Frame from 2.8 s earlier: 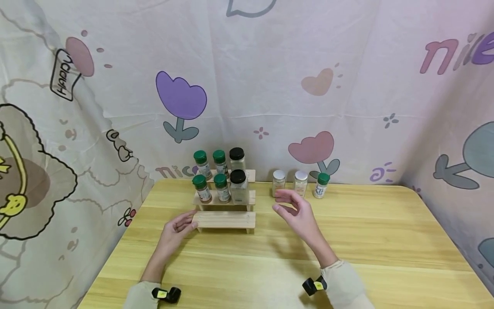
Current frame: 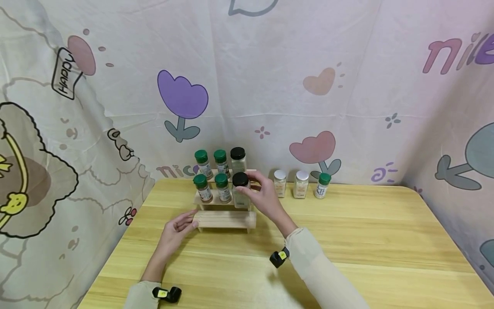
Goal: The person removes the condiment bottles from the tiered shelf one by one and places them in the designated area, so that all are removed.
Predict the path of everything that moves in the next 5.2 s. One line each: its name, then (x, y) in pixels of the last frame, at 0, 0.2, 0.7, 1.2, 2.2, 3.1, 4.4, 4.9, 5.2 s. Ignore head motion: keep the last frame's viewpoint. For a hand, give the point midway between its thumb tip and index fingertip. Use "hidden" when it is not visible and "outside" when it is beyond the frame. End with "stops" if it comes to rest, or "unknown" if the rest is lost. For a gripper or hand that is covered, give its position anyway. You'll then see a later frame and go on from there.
black-capped glass jar with pale contents: (242, 191) (242, 191) (249, 195) (257, 199) (269, 200) (276, 201) (279, 203) stops
right hand: (235, 182) (235, 183) (242, 188) (251, 192) (264, 194) (272, 195) (275, 197) (275, 196) (278, 193)

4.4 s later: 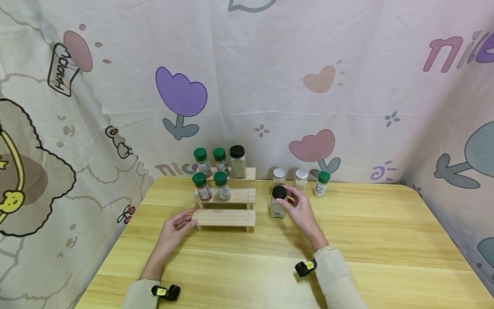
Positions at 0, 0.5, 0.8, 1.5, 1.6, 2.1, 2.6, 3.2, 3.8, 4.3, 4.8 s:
green-capped spice bottle: (222, 185) (222, 185) (222, 185) (222, 185) (222, 185) (222, 185) (222, 185) (221, 187) (220, 187) (224, 189) (231, 196)
right hand: (274, 195) (274, 195) (277, 192) (276, 189) (271, 191) (250, 195) (229, 187) (216, 180) (212, 180) (215, 182) (224, 190)

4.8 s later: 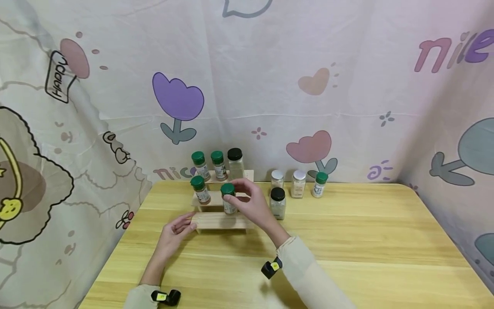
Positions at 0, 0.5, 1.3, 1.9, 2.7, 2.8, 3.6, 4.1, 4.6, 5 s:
green-capped spice bottle: (229, 198) (243, 204) (268, 209) (284, 207) (301, 202) (302, 202) stops
right hand: (222, 192) (236, 198) (263, 204) (280, 202) (299, 197) (299, 197) (300, 201) (300, 201) (305, 194) (303, 193)

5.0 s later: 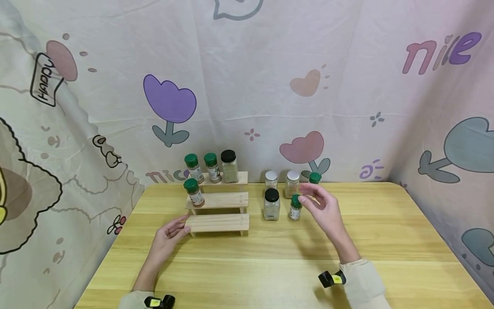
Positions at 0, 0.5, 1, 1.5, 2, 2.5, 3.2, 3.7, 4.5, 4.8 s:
green-capped bottle of brown spice: (194, 192) (194, 192) (194, 192) (194, 192) (194, 192) (194, 192) (194, 192) (194, 193) (197, 195) (204, 197)
right hand: (297, 193) (280, 201) (256, 204) (234, 199) (211, 195) (198, 190) (185, 185) (182, 185) (186, 187) (191, 190)

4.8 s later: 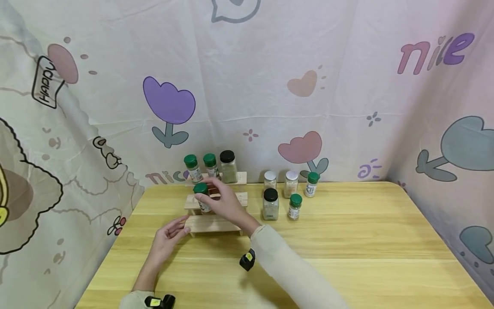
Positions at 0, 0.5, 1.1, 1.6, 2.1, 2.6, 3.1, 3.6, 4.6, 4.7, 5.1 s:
green-capped bottle of brown spice: (203, 197) (213, 200) (230, 205) (246, 211) (263, 213) (282, 207) (302, 198) (316, 197) (315, 206) stops
right hand: (191, 190) (202, 193) (221, 199) (240, 204) (258, 209) (278, 202) (301, 191) (315, 190) (314, 200) stops

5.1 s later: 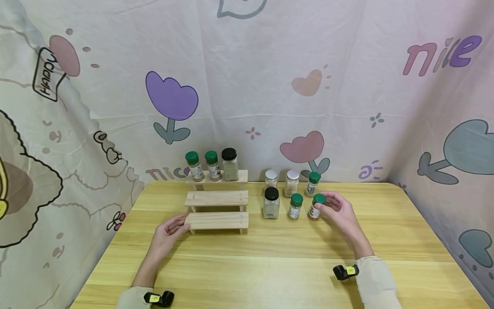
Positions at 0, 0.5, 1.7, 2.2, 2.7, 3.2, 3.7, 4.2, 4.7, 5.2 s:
black-capped glass jar of greenish spice: (230, 164) (230, 164) (230, 164) (230, 164) (230, 164) (230, 164) (230, 164) (230, 165) (232, 164) (241, 168)
right hand: (315, 200) (315, 199) (296, 196) (272, 185) (251, 168) (233, 157) (225, 155) (221, 156) (224, 156) (234, 158)

